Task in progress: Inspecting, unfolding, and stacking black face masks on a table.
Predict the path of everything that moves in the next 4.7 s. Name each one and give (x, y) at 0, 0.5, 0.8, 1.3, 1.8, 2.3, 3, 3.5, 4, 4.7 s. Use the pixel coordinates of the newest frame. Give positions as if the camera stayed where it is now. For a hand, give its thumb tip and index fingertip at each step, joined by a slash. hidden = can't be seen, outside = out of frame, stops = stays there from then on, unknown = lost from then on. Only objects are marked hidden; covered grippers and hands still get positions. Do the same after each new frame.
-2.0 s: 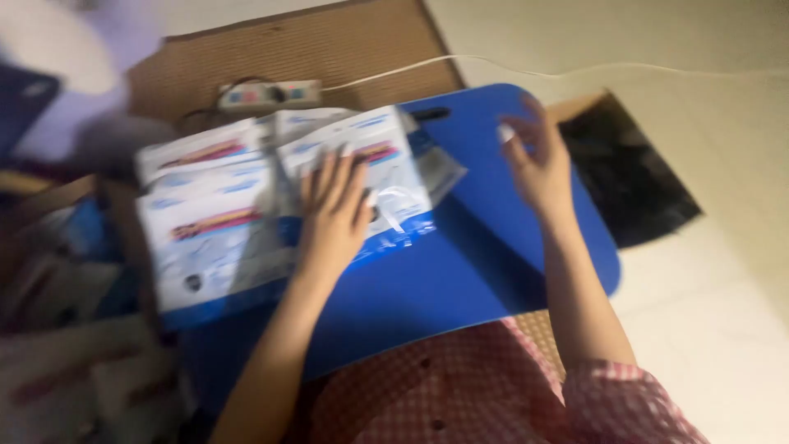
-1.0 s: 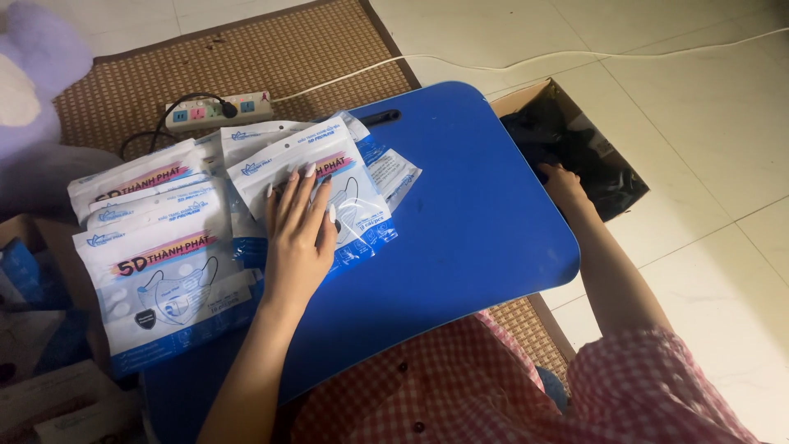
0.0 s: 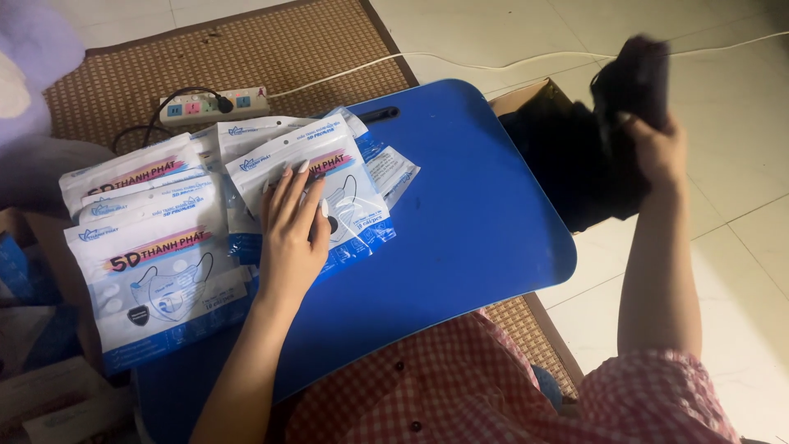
bundle of white and blue mask packets: (313, 189) (313, 189) (313, 189) (313, 192) (327, 188) (337, 176) (61, 216) outside outside outside
bunch of black face masks: (610, 130) (540, 131) (449, 192) (431, 224) (410, 212) stops
left hand: (321, 214)/(322, 181) (321, 212)/(322, 180) (311, 201)/(309, 170) (293, 190)/(235, 179) (319, 174)/(280, 182) (337, 159)/(281, 151) (138, 224)/(100, 188) (197, 292)/(175, 260) (409, 341)/(416, 310) (309, 189)/(308, 195)
right hand: (628, 122)/(635, 105) (601, 79)/(598, 65) (448, 141)/(458, 131) (393, 137)/(388, 115) (345, 162)/(384, 120) (364, 153)/(367, 118) (390, 113)/(368, 113) (406, 115)/(399, 102) (417, 265)/(393, 199) (398, 165)/(384, 140)

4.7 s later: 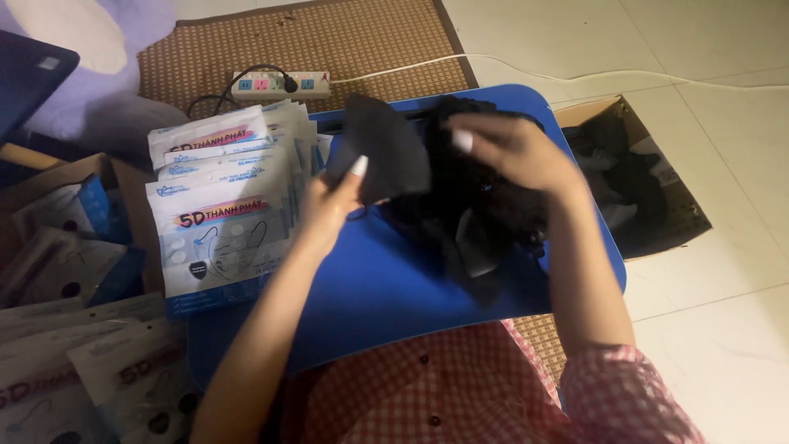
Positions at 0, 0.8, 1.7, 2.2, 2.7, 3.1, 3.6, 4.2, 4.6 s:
black face mask: (385, 154) (348, 158) (327, 155) (342, 161) (341, 162) (342, 162) (337, 160) (371, 166) (334, 159)
black face mask: hidden hidden (435, 144) (436, 155) (416, 198) (420, 189) (473, 157) (402, 193) hidden
left hand: (366, 171)/(362, 177) (359, 183)/(360, 175) (312, 170)/(325, 174) (330, 173)/(344, 192) (326, 175)/(343, 191) (327, 173)/(342, 194) (325, 170)/(340, 196) (362, 187)/(378, 180) (321, 169)/(329, 172)
right hand: (458, 156)/(447, 131) (383, 209)/(372, 195) (470, 116)/(463, 108) (467, 119)/(467, 110) (412, 222)/(390, 180) (434, 170)/(422, 153) (499, 126)/(486, 128) (404, 176)/(409, 182) (437, 140)/(435, 133)

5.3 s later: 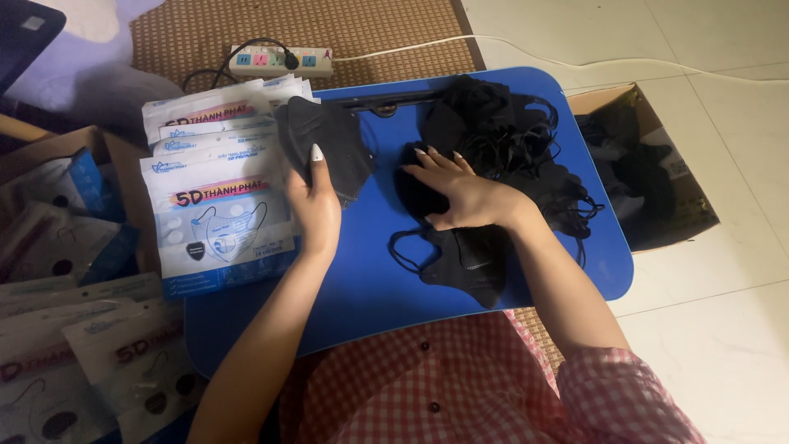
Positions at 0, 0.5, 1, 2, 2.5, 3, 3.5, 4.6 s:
black face mask: (327, 146) (329, 146) (336, 147) (379, 169) (331, 153) (328, 156) (338, 153) (374, 154)
black face mask: (425, 183) (426, 183) (450, 125) (408, 161) hidden hidden hidden hidden
black face mask: hidden hidden hidden hidden (426, 185) (425, 183) (447, 151) hidden
left hand: (315, 148)/(326, 153) (318, 149)/(331, 154) (326, 156)/(331, 145) (385, 177)/(383, 157) (333, 140)/(304, 155) (326, 146)/(318, 155) (333, 141)/(332, 146) (368, 171)/(365, 155)
right hand: (432, 224)/(411, 167) (433, 174)/(408, 146) (470, 125)/(463, 88) (408, 170)/(411, 138) (429, 169)/(423, 134) (427, 217)/(414, 179) (500, 104)/(484, 111) (441, 153)/(431, 132)

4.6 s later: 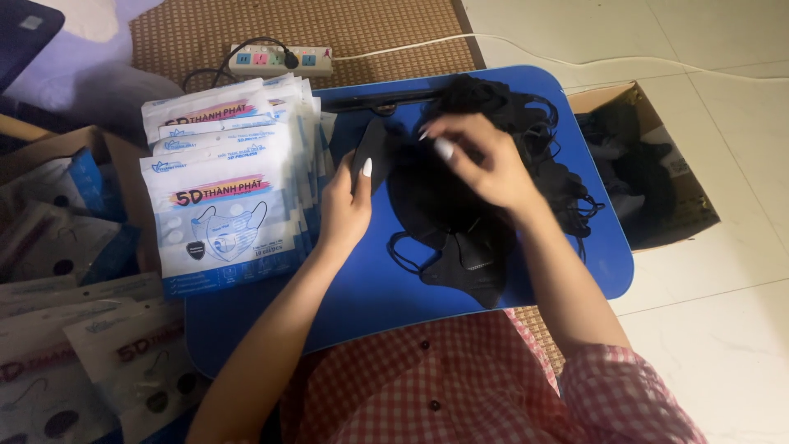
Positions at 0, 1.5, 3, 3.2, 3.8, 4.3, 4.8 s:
black face mask: (372, 150) (353, 151) (330, 148) (331, 149) (332, 149) (341, 151) (336, 147)
black face mask: (425, 195) (431, 142) hidden hidden hidden hidden hidden
black face mask: hidden hidden (444, 134) (443, 135) (429, 125) (378, 159) (393, 164)
left hand: (366, 168)/(363, 152) (345, 157)/(358, 161) (331, 150)/(329, 150) (332, 148)/(331, 151) (332, 149)/(333, 154) (355, 155)/(361, 151) (360, 152)/(356, 154)
right hand: (439, 149)/(429, 128) (441, 152)/(452, 163) (443, 165)/(475, 115) (444, 168)/(478, 124) (472, 113)/(466, 113) (397, 180)/(388, 172) (469, 117)/(456, 117)

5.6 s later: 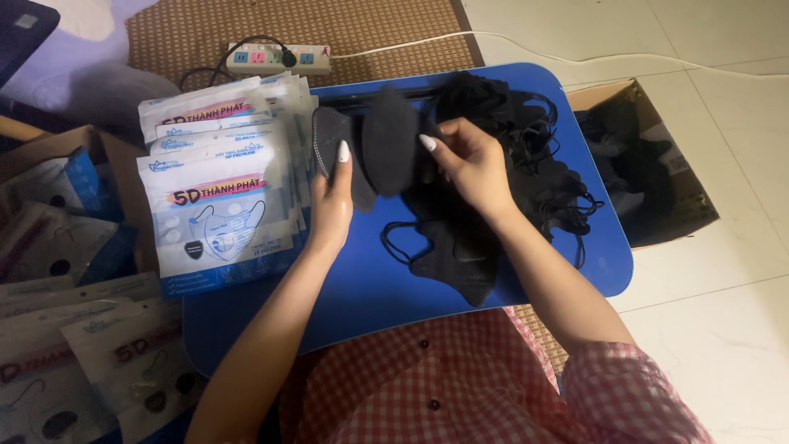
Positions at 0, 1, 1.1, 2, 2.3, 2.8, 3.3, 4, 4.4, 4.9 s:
black face mask: (338, 148) (342, 137) (336, 139) (335, 156) (357, 160) (363, 160) (354, 145) (327, 146) stops
black face mask: hidden (424, 183) (428, 176) (440, 130) (460, 100) (384, 156) hidden hidden hidden hidden
black face mask: (456, 261) (456, 261) (456, 261) (456, 261) (456, 261) (456, 261) (456, 261) (439, 264) (399, 186) (397, 200)
left hand: (347, 156)/(358, 167) (341, 158)/(343, 156) (333, 154)/(336, 156) (335, 157)/(337, 159) (349, 157)/(356, 165) (366, 155)/(362, 150) (378, 168)/(371, 159) (336, 155)/(336, 156) stops
right hand: (430, 144)/(433, 140) (428, 179)/(440, 142) (430, 188)/(440, 154) (471, 113)/(479, 88) (486, 126)/(491, 104) (423, 179)/(399, 196) (407, 178)/(403, 120) (413, 216)/(417, 208) (447, 126)/(447, 128) (413, 198)/(411, 165)

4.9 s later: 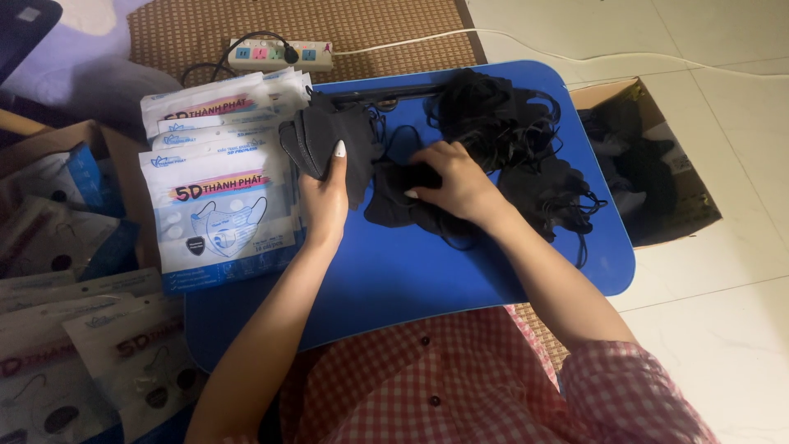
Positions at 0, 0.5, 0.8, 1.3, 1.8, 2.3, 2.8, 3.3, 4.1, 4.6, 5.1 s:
black face mask: (328, 146) (337, 143) (341, 148) (334, 136) (330, 136) (346, 155) (366, 162) (371, 167) (377, 164) (384, 172) (353, 143)
black face mask: (401, 197) (437, 111) (386, 158) hidden hidden hidden hidden hidden hidden hidden hidden
black face mask: hidden (448, 225) (448, 225) (448, 225) (438, 181) (437, 166) (404, 163) (398, 164) hidden hidden hidden
left hand: (340, 151)/(338, 151) (339, 150)/(333, 149) (340, 136)/(354, 141) (342, 151)/(341, 142) (335, 144)/(334, 138) (354, 154)/(348, 148) (375, 151)/(370, 154) (381, 165)/(381, 167) (383, 165)/(379, 158) (407, 177)/(393, 147) (352, 158)/(355, 153)
right hand: (415, 196)/(413, 163) (453, 124)/(456, 119) (412, 162)/(415, 155) (429, 164)/(427, 142) (449, 150)/(449, 143) (456, 123)/(445, 127) (441, 136)/(437, 135) (395, 184)/(415, 132) (437, 148)/(430, 130) (405, 170)/(394, 129) (441, 138)/(440, 106)

